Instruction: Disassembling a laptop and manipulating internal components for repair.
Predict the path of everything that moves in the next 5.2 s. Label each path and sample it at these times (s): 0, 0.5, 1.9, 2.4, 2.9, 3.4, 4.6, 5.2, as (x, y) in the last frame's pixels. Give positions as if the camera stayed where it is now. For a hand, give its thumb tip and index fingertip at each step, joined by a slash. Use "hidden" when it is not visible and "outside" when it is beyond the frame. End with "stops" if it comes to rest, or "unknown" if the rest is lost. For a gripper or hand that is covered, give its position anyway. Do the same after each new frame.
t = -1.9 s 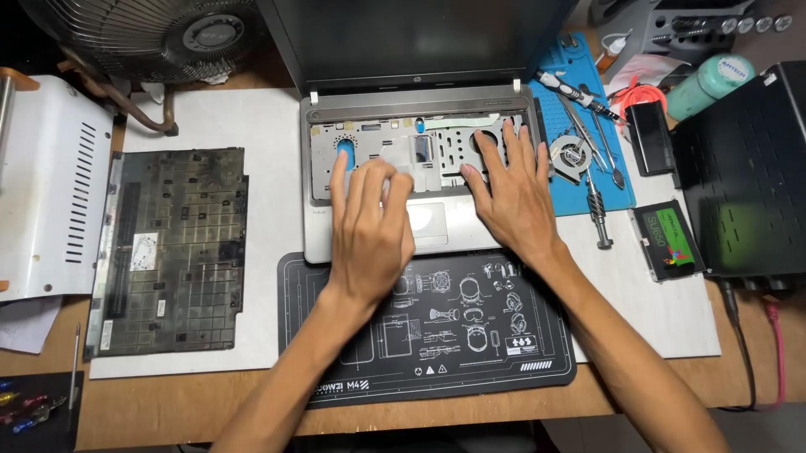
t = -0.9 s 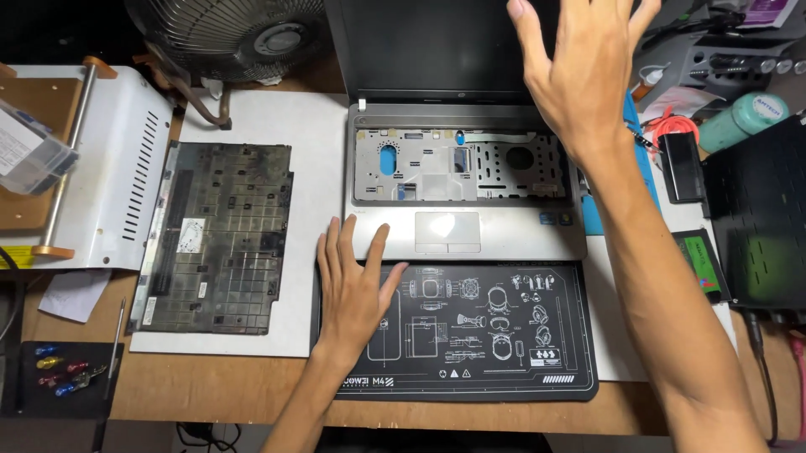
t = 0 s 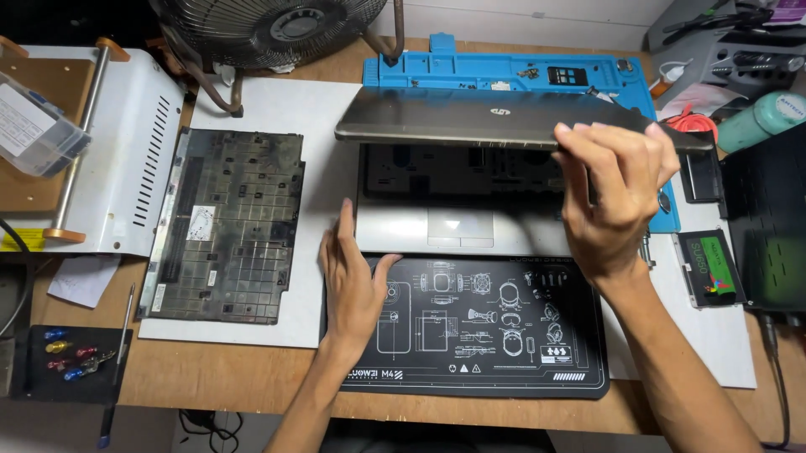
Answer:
gray HP laptop: (491, 170) (487, 172) (479, 178) (518, 106) (520, 40) (516, 43) (467, 140) (457, 160)
left hand: (398, 253)/(347, 206) (398, 256)/(336, 199) (383, 249)/(375, 210) (397, 113)/(349, 81) (371, 35)/(361, 5) (383, 36)/(359, 24) (359, 54)/(334, 92) (360, 83)/(342, 113)
right hand: (562, 144)/(561, 133) (530, 227)/(524, 225) (544, 253)/(541, 227) (630, 125)/(696, 71) (660, 38)/(700, 9) (666, 32)/(686, 33) (611, 67)/(610, 88) (573, 88)/(583, 117)

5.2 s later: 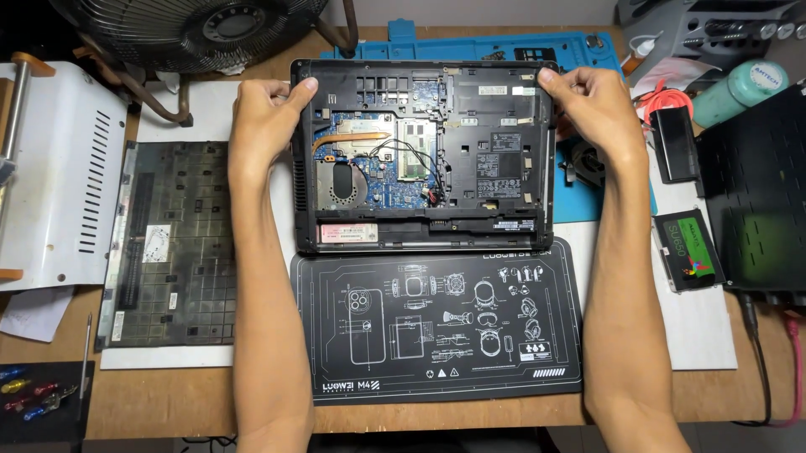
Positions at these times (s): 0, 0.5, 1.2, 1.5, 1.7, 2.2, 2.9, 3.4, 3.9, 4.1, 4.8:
thin black antenna wires: (411, 152) (411, 152) (411, 152) (411, 152) (411, 152) (411, 152) (414, 141) (425, 189) (435, 237) (438, 237) (430, 236)
left hand: (313, 82)/(295, 115) (315, 91)/(280, 119) (319, 103)/(292, 131) (321, 107)/(293, 129) (322, 107)/(299, 131) (346, 119)/(300, 95) (403, 191)/(411, 182) (431, 207)/(429, 198) (442, 215)/(442, 207) (440, 212)/(437, 217) (442, 217)/(437, 224)
right hand: (539, 72)/(553, 101) (522, 85)/(544, 107) (515, 94)/(537, 126) (514, 95)/(537, 127) (511, 96)/(540, 125) (478, 105)/(489, 91) (424, 191)/(430, 186) (440, 199)/(436, 194) (450, 169)/(440, 171) (438, 176)/(423, 179) (437, 190)/(429, 192)

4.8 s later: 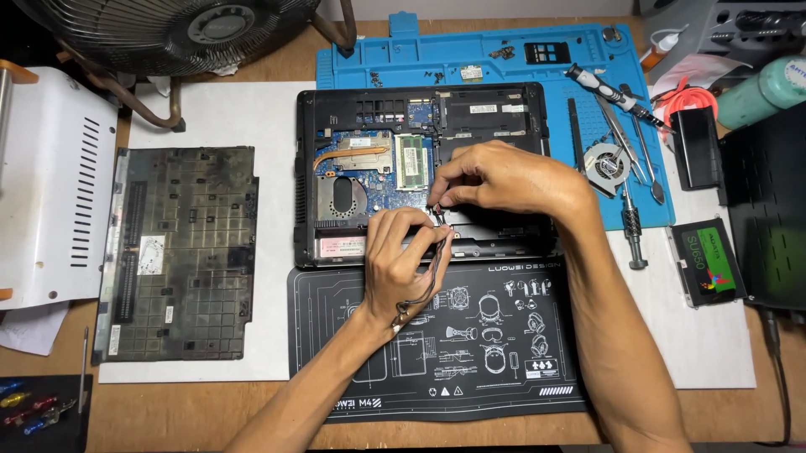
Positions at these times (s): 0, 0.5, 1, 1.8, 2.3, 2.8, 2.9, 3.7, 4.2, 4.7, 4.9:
thin black antenna wires: (431, 274) (434, 274) (429, 272) (425, 271) (415, 267) (420, 267) (421, 267) (446, 268) (407, 273) stops
right hand: (441, 202)/(433, 204) (438, 200)/(438, 201) (438, 203)/(442, 200) (442, 199)/(441, 199) (442, 200)/(439, 194) (433, 201)/(438, 199) (431, 204)/(437, 200) (433, 201)/(437, 198) (467, 180)/(468, 178) (572, 149)/(589, 126) (587, 143)/(578, 122)

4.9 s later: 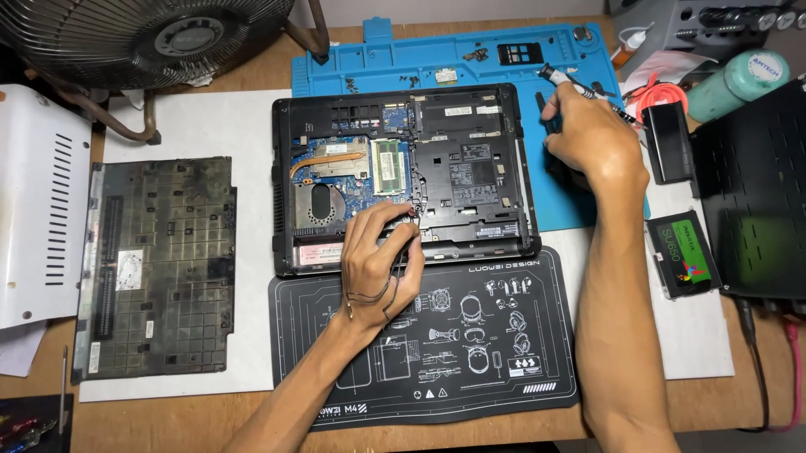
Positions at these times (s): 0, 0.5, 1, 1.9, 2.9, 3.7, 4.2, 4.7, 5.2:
black plastic pry tool: (549, 137) (533, 84) (431, 187) (434, 176) (434, 181) (420, 190) (418, 194) (412, 192) (399, 193)
right hand: (560, 143)/(552, 122) (537, 65)/(515, 58) (440, 174)/(431, 166) (444, 182)/(439, 174) stops

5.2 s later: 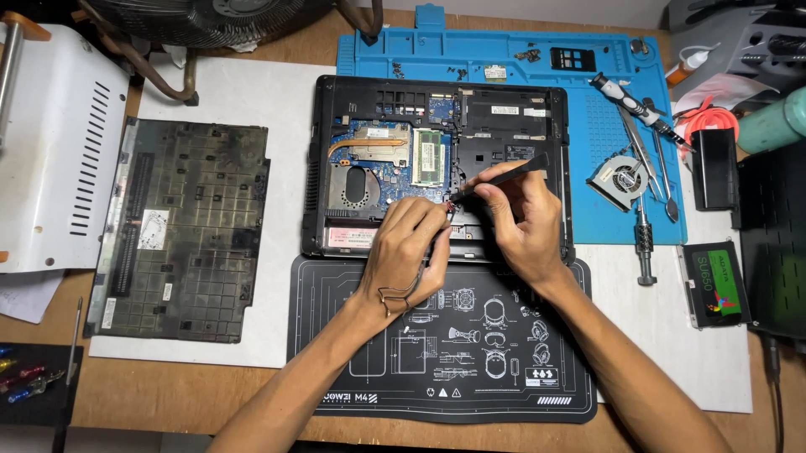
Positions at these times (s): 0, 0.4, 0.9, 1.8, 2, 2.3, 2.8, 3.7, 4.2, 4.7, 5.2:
black plastic pry tool: (499, 179) (484, 182) (480, 180) (492, 189) (491, 185) (487, 187) (497, 188) (481, 188) (496, 187) stops
thin black antenna wires: (418, 271) (417, 232) (426, 239) (415, 227) (420, 241) (416, 224) (417, 218) (413, 218) (414, 213) stops
left hand: (443, 227)/(445, 233) (429, 209)/(446, 203) (434, 200)/(445, 208) (442, 209)/(448, 206) (445, 208)/(449, 204) (441, 209)/(447, 206) (445, 206)/(445, 204) (442, 206)/(445, 203) (442, 205)/(443, 204) (441, 210)/(441, 206) (465, 238)/(447, 206)

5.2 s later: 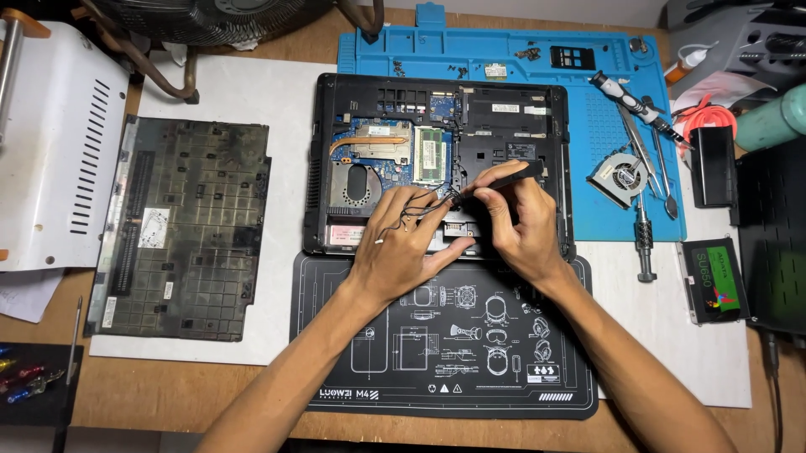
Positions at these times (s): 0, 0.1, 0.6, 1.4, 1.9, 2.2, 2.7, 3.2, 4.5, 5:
black plastic pry tool: (501, 182) (499, 183) (495, 190) (504, 178) (621, 148) (609, 147) stops
thin black antenna wires: (414, 209) (414, 210) (415, 208) (412, 207) (413, 199) (417, 191) (438, 165) (437, 154) (438, 153) (450, 143)
left hand: (466, 236)/(448, 204) (467, 236)/(449, 203) (466, 237)/(448, 206) (467, 232)/(445, 204) (465, 227)/(443, 208) (457, 231)/(451, 217) (449, 222)/(448, 217) stops
right hand: (484, 184)/(481, 186) (483, 185)/(482, 186) (471, 192)/(468, 194) (480, 180)/(477, 180) (596, 143)/(603, 131) (586, 147)/(602, 128) (472, 209)/(469, 197) (458, 206)/(466, 199) (473, 179)/(471, 171) (461, 201)/(466, 193)

